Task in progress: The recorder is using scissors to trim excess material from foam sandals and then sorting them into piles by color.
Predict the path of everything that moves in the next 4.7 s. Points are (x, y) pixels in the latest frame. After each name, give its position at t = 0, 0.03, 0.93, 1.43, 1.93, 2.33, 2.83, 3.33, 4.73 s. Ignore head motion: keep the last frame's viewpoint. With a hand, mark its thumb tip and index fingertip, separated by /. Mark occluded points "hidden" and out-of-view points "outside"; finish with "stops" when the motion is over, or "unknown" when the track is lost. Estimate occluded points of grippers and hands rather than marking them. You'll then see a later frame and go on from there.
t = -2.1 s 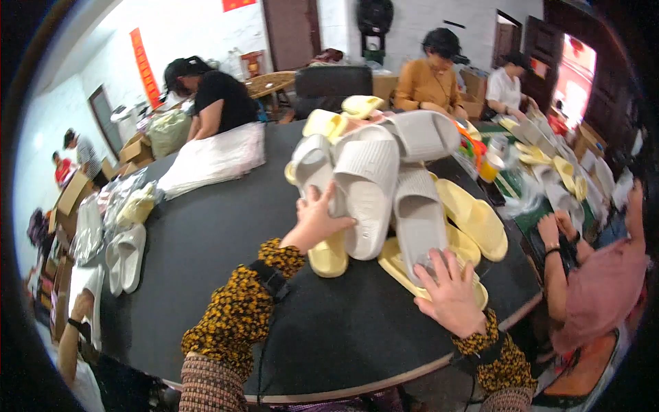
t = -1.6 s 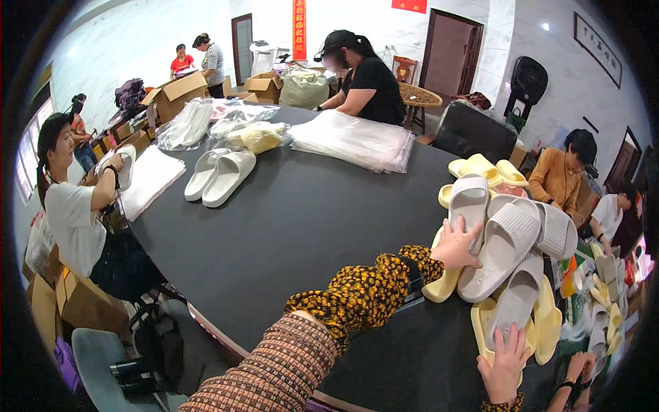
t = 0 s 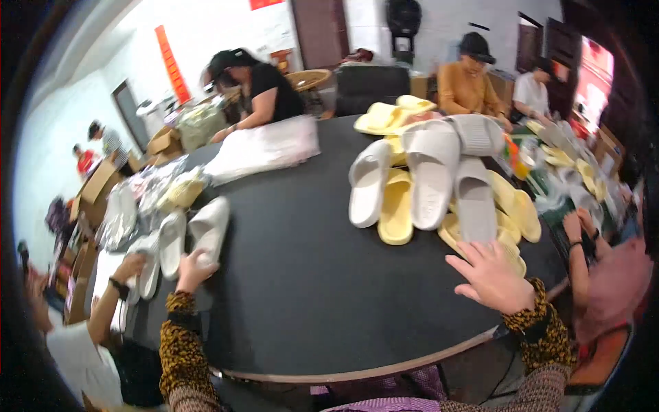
white ribbed foam sandal: (209, 231) (218, 230) (338, 292) stops
white ribbed foam sandal: (172, 243) (177, 242) (293, 248) (302, 244) stops
left hand: (214, 267)/(203, 253) (225, 268)/(214, 252) (297, 331)/(297, 309) (315, 338)/(313, 314) (320, 335)/(319, 311) (323, 333)/(321, 309) (321, 336)/(317, 311) (333, 326)/(320, 304) (322, 324)/(313, 303)
right hand: (459, 291)/(453, 259) (460, 292)/(454, 259) (533, 373)/(551, 392) unknown

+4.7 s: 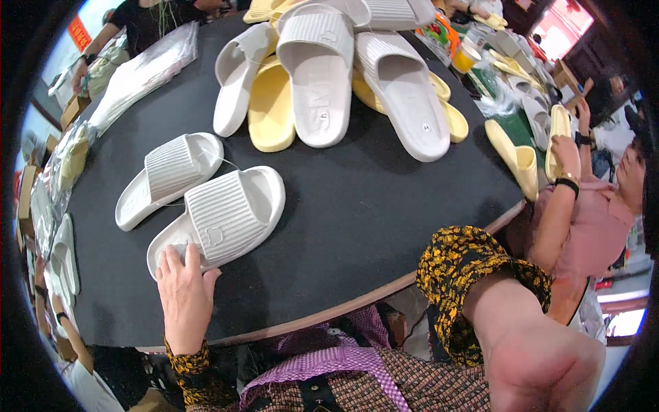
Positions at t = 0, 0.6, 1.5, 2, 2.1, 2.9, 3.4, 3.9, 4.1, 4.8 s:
teal-handled scissors: hidden (137, 156) (137, 156) (137, 156) (137, 156) (151, 144) (155, 145) (160, 141) (160, 144) (136, 127)
left hand: (209, 273)/(190, 251) (208, 275)/(188, 253) (181, 276)/(166, 244) (157, 143)/(154, 144) (163, 143)/(157, 146) (164, 151)/(149, 159) (158, 156)/(143, 160) (159, 153)/(144, 154) (157, 154)/(142, 161) (141, 137)/(137, 128)

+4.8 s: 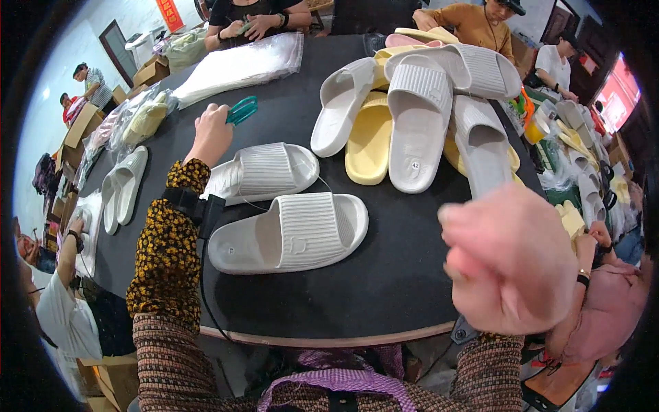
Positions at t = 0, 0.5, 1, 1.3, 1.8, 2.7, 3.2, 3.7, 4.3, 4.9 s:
white ribbed foam sandal: (289, 234) (289, 234) (289, 234) (289, 234) (271, 231) (267, 230) (246, 205) (188, 185) (228, 193) (240, 204)
white ribbed foam sandal: (259, 174) (259, 174) (259, 174) (259, 174) (253, 177) (247, 177) (217, 170) (152, 198) (193, 178) (211, 176)
teal-handled scissors: (235, 114) (307, 237) (296, 332) (353, 191) (312, 223) (316, 225) (310, 238) (307, 238) (306, 246) (304, 245)
left hand: (229, 125)/(227, 115) (281, 190)/(300, 170) (320, 255)/(327, 221) (291, 229)/(269, 188) (304, 208)/(288, 169) (262, 191)/(264, 182) (238, 174)/(232, 160) (162, 169)/(155, 168) (206, 166)/(201, 155) (227, 170)/(228, 161)
right hand: (463, 244)/(448, 230) (368, 218)/(354, 169) (367, 252)/(353, 170) (399, 194)/(394, 136) (363, 222)/(357, 179) (344, 231)/(344, 202) (345, 227)/(346, 204) (341, 235)/(340, 212) stops

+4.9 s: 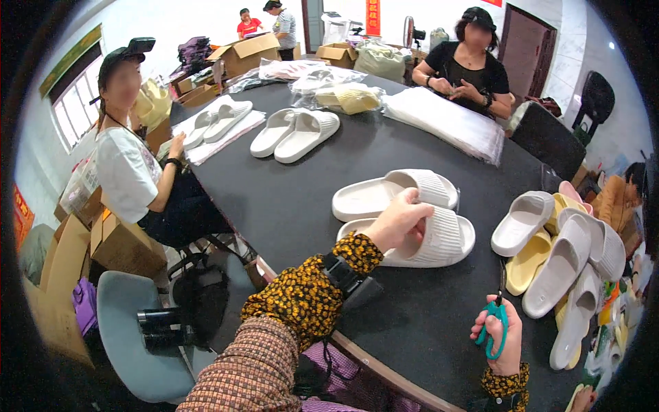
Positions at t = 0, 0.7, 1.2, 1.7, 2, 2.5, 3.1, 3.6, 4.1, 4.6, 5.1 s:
white ribbed foam sandal: (412, 239) (419, 267) (425, 278) (451, 257) (456, 254) (456, 276) (431, 270) stops
white ribbed foam sandal: (395, 196) (422, 218) (434, 230) (443, 202) (448, 195) (456, 226) (428, 223) stops
teal-handled scissors: (497, 312) (505, 308) (503, 316) (480, 319) (489, 307) (496, 307) (486, 299) (500, 285) (499, 305) (520, 327) (523, 322)
left hand: (431, 209)/(430, 201) (453, 237)/(448, 236) (456, 260)/(453, 243) (444, 230)/(449, 208) (443, 236)/(445, 202) (446, 255)/(451, 242) (426, 240)/(424, 242) (419, 278)/(413, 273) (425, 313)/(424, 312) (458, 325)/(451, 321) (469, 316)/(447, 313)
right hand: (487, 316)/(489, 298) (499, 308)/(500, 293) (491, 317)/(497, 298) (465, 330)/(480, 305) (482, 315)/(484, 295) (497, 314)/(485, 289) (500, 292)/(481, 275) (499, 287)/(501, 269) (489, 306)/(501, 291) (537, 323)/(532, 315) unknown

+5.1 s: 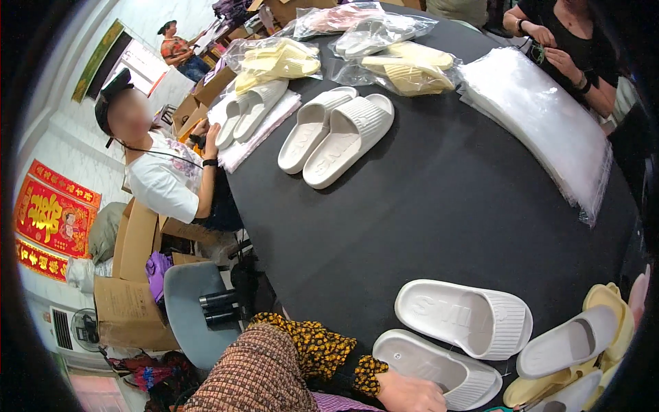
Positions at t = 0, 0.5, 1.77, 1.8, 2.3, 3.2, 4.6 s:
teal-handled scissors: outside outside outside outside hidden outside (465, 394)
left hand: outside outside outside outside (410, 403)/(413, 403) (429, 392)/(425, 390) (437, 340)/(452, 326)

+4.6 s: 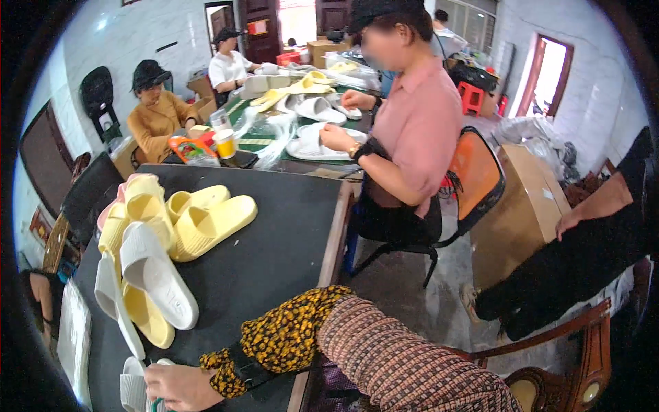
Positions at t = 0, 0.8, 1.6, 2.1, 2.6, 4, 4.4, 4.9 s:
white ribbed foam sandal: (163, 371) (163, 371) (176, 411) outside outside outside outside outside
white ribbed foam sandal: (133, 386) (133, 386) (140, 401) (131, 410) outside outside (121, 408) (122, 402)
teal-handled scissors: (157, 403) hidden (163, 377) (175, 397) (177, 398) (180, 397) (169, 390) (163, 386)
left hand: outside outside outside/(147, 405) outside outside outside outside outside
right hand: (170, 409)/(160, 398) outside/(163, 407) (177, 384)/(155, 365) (196, 409)/(167, 386) outside/(172, 390) (193, 405)/(173, 387) (182, 400)/(163, 379) (177, 397)/(160, 375)

